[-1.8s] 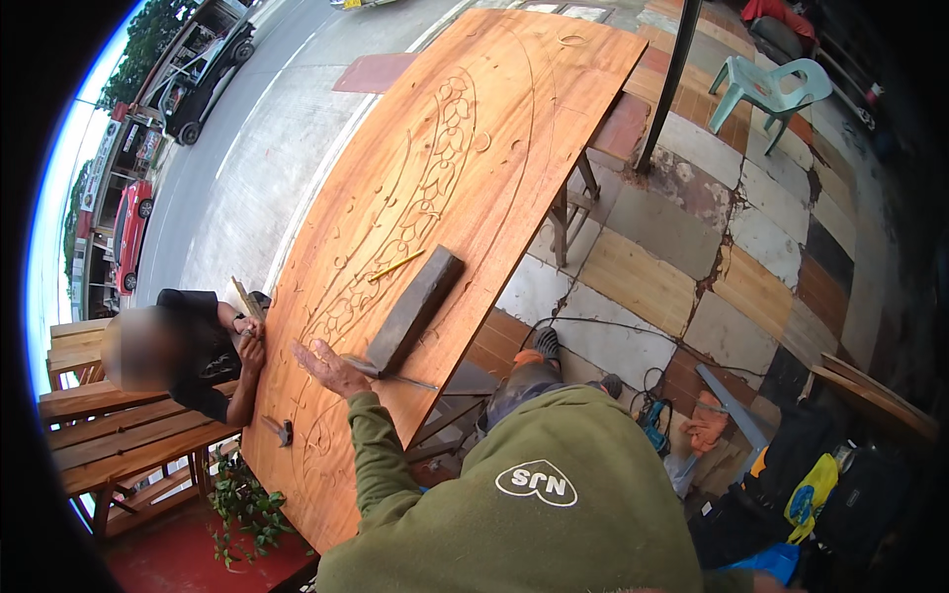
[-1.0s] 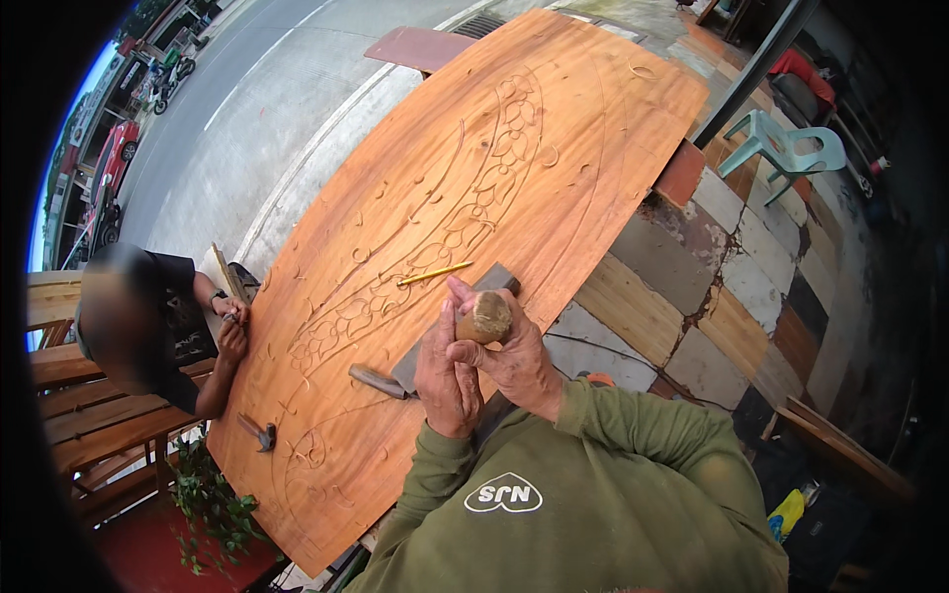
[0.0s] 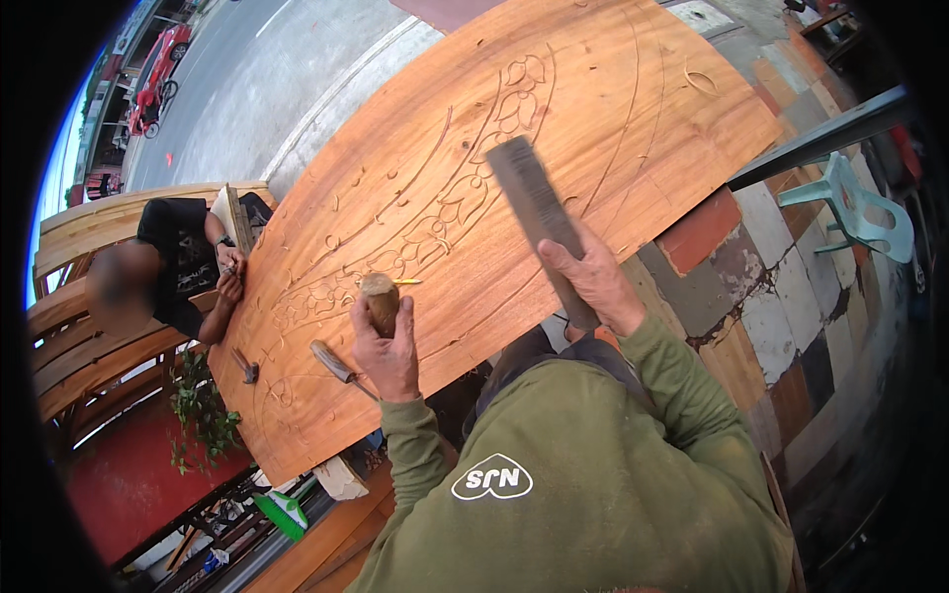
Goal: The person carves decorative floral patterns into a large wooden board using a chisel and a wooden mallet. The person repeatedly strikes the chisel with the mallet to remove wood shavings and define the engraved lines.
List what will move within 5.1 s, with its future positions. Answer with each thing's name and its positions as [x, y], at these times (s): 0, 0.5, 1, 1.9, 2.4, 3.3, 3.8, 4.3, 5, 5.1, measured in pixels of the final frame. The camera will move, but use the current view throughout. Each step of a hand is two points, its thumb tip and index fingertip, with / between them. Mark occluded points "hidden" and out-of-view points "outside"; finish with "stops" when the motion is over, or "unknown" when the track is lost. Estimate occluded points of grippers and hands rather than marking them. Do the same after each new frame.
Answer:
wide chisel with a pale wooden handle: [381, 304] [554, 187] [613, 149] [609, 146] [607, 138] [601, 136] [600, 135] [609, 162] [601, 149] [603, 147]
dark wooden block mallet: [543, 230] [719, 258] [731, 299] [706, 180] [735, 138] [684, 166] [733, 174] [734, 211] [758, 183] [727, 186]
left hand: [407, 299]/[373, 290] [580, 199]/[544, 162] [660, 168]/[660, 132] [654, 158]/[643, 132] [647, 143]/[635, 121] [634, 137]/[623, 124] [635, 136]/[620, 124] [651, 165]/[638, 156] [642, 147]/[624, 139] [642, 146]/[625, 137]
right hand: [538, 247]/[546, 218] [687, 288]/[706, 265] [692, 322]/[706, 314] [670, 213]/[708, 178] [695, 158]/[731, 133] [659, 195]/[694, 152] [675, 191]/[725, 170] [692, 229]/[741, 210] [691, 190]/[737, 173] [683, 197]/[736, 181]

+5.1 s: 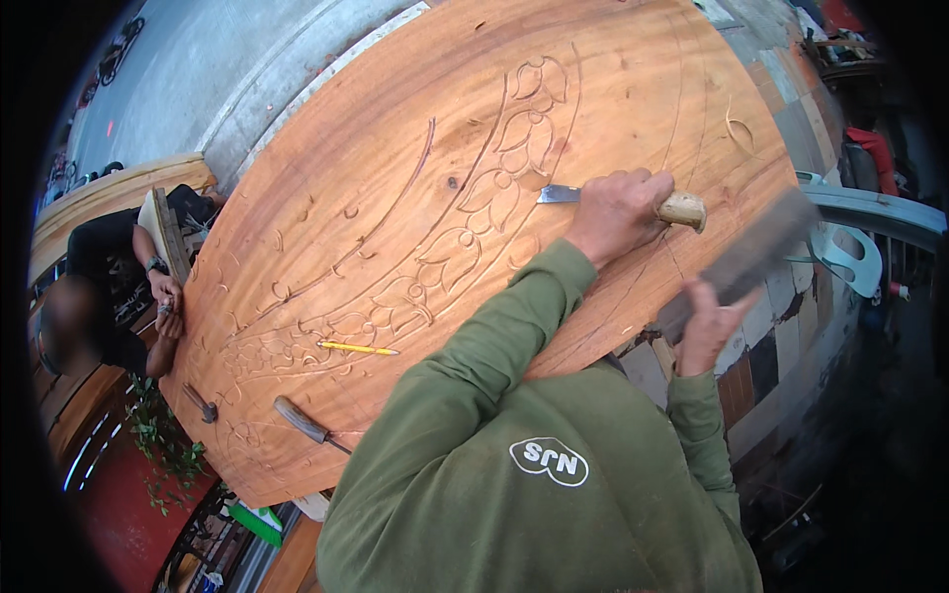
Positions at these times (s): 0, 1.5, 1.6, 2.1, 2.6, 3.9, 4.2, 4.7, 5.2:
wide chisel with a pale wooden handle: [623, 203] [597, 214] [597, 218] [590, 221] [589, 218] [452, 120] [466, 111] [472, 120] [471, 122]
dark wooden block mallet: [741, 264] [690, 259] [724, 291] [666, 285] [676, 297] [716, 77] outside [450, 30] outside
left hand: [668, 211]/[654, 200] [648, 246]/[633, 227] [644, 244]/[631, 226] [631, 260]/[620, 237] [629, 250]/[619, 227] [419, 58]/[423, 73] [451, 49]/[448, 64] [462, 55]/[456, 73] [466, 61]/[459, 77]
right hand: [699, 278]/[752, 262] [651, 302]/[701, 272] [665, 314]/[705, 292] [629, 318]/[668, 305] [607, 316]/[667, 297] [694, 144]/[704, 94] outside [523, 27]/[444, 9] outside

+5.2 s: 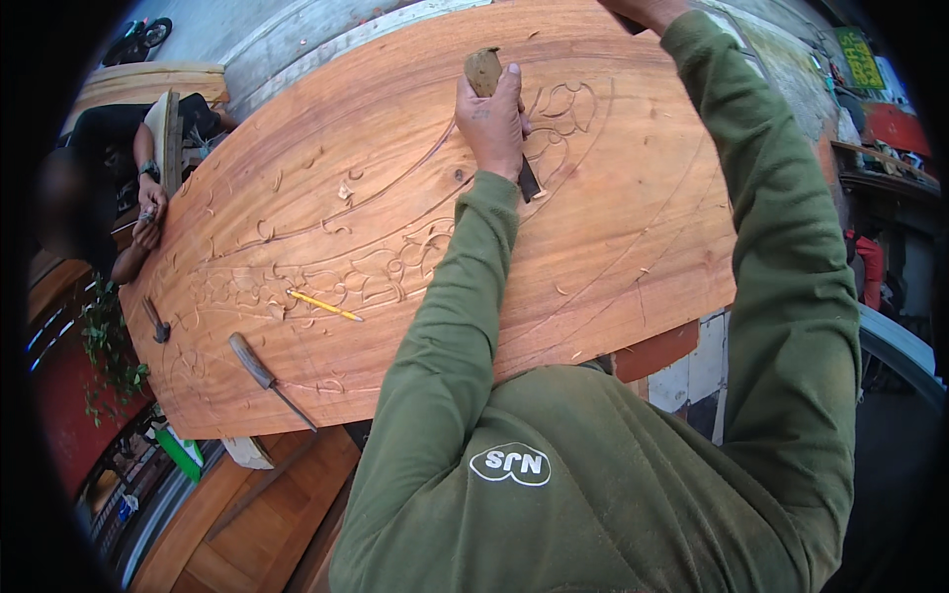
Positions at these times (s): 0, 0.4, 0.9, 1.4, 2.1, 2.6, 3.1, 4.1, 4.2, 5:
wide chisel with a pale wooden handle: [501, 123] [506, 123] [501, 161] [545, 108] [590, 136] [564, 124] [524, 113] [529, 125] [526, 125] [512, 129]
dark wooden block mallet: [629, 22] [508, 10] [554, 23] [702, 73] [683, 114] [727, 154] [714, 101] [577, 41] [601, 38] [591, 27]
left hand: [518, 65]/[504, 77] [522, 69]/[506, 80] [508, 115]/[531, 113] [572, 48]/[577, 67] [645, 100]/[632, 124] [570, 48]/[604, 118] [523, 41]/[540, 60] [569, 81]/[551, 87] [565, 80]/[547, 87] [537, 77]/[522, 86]
right hand: outside [568, 47]/outside [606, 79]/[556, 6] [672, 92]/[704, 29] [679, 154]/[699, 102] [697, 192]/[726, 152] [680, 120]/[706, 74] [624, 75]/[604, 16] [624, 60]/[613, 2] [589, 64]/[538, 8]

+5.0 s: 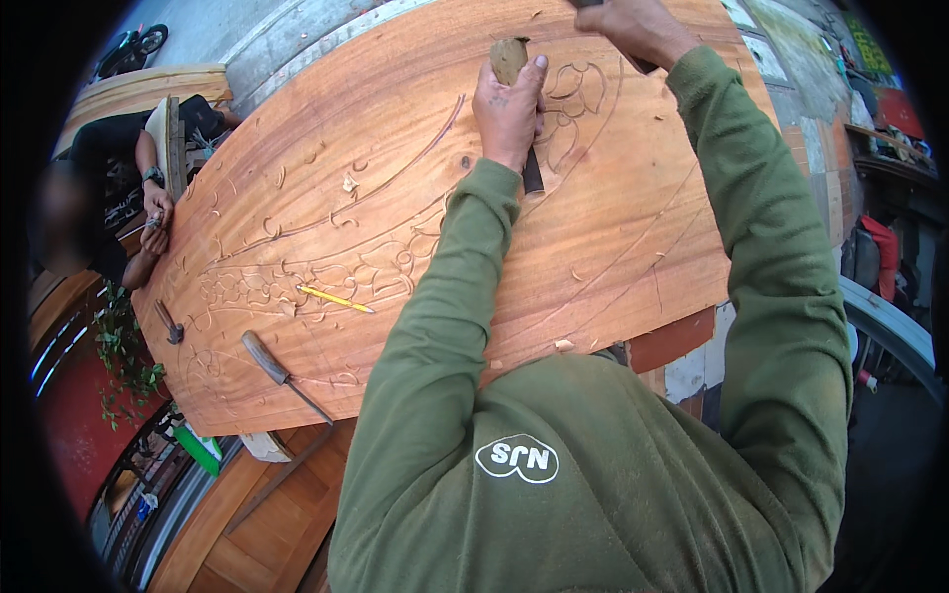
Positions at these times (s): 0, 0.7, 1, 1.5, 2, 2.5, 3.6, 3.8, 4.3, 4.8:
wide chisel with a pale wooden handle: [519, 114] [439, 156] [474, 131] [513, 123] [503, 128] [486, 133] [493, 133] [484, 138] [528, 266] [590, 293]
dark wooden block mallet: [596, 7] [608, 29] [624, 17] [702, 34] [518, 34] [569, 6] [535, 15] [468, 52] [687, 156] [744, 260]
left hand: [542, 60]/[526, 70] [409, 101]/[440, 107] [473, 66]/[470, 75] [539, 64]/[527, 74] [522, 68]/[510, 80] [499, 76]/[491, 90] [497, 74]/[489, 89] [482, 79]/[478, 89] [541, 275]/[517, 230] [639, 309]/[639, 262]
right hand: [596, 45]/outside [586, 51]/outside [578, 13]/outside outside [592, 48]/outside [569, 43]/outside [568, 52]/outside [577, 70]/[481, 20] [662, 195]/[681, 149] [707, 294]/[722, 268]

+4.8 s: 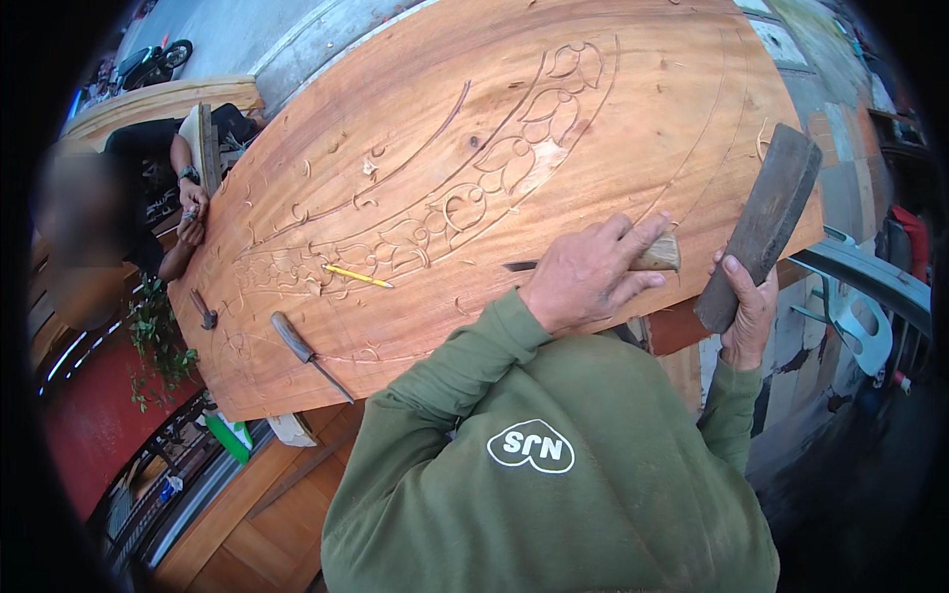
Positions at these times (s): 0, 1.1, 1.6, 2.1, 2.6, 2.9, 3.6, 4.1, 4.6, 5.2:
wide chisel with a pale wooden handle: [601, 259] [601, 243] [589, 234] [581, 238] [591, 245] [589, 235] [582, 238] [481, 196] [416, 141] [443, 130]
dark wooden block mallet: [762, 225] [708, 361] [674, 308] [664, 301] [711, 332] [746, 372] [658, 296] [667, 284] [667, 240] [712, 189]
left hand: [652, 275]/[648, 225] [632, 292]/[636, 263] [623, 283]/[625, 252] [608, 291]/[611, 261] [621, 300]/[622, 269] [619, 284]/[623, 257] [606, 285]/[610, 260] [528, 192]/[520, 177] [424, 109]/[425, 116] [413, 73]/[430, 79]
right hand: [725, 261]/[741, 236] [645, 351]/[694, 340] [604, 339]/[675, 318] [592, 336]/[670, 321] [635, 352]/[702, 332] [654, 351]/[711, 341] [592, 330]/[672, 313] [604, 327]/[674, 292] [622, 300]/[669, 243] [656, 264]/[678, 221]

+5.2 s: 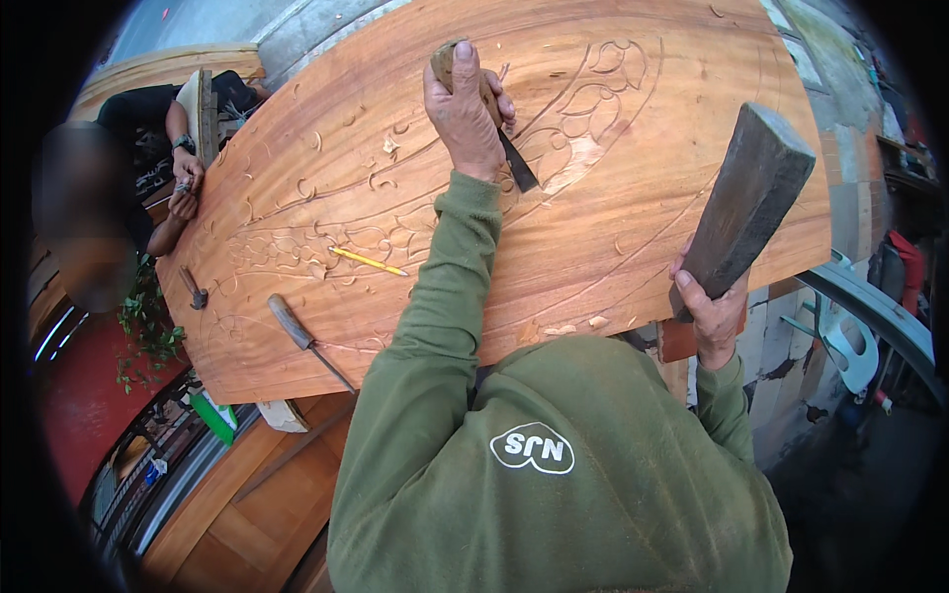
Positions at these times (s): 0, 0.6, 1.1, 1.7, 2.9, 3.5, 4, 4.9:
wide chisel with a pale wooden handle: [482, 114] [509, 100] [489, 108] [495, 112] [497, 126] [511, 109] [528, 111] [497, 132]
dark wooden block mallet: [741, 208] outside [514, 11] outside [482, 31] outside outside [533, 36]
left hand: [458, 49]/[471, 58] [512, 30]/[517, 42] [493, 41]/[493, 52] [500, 47]/[494, 60] [503, 66]/[492, 75] [502, 46]/[500, 56] [560, 59]/[542, 58] [500, 77]/[498, 76]
right hand: [681, 274]/[705, 233] outside [583, 26]/outside outside [571, 45]/outside [607, 9]/outside [640, 1]/outside [614, 76]/[553, 9]

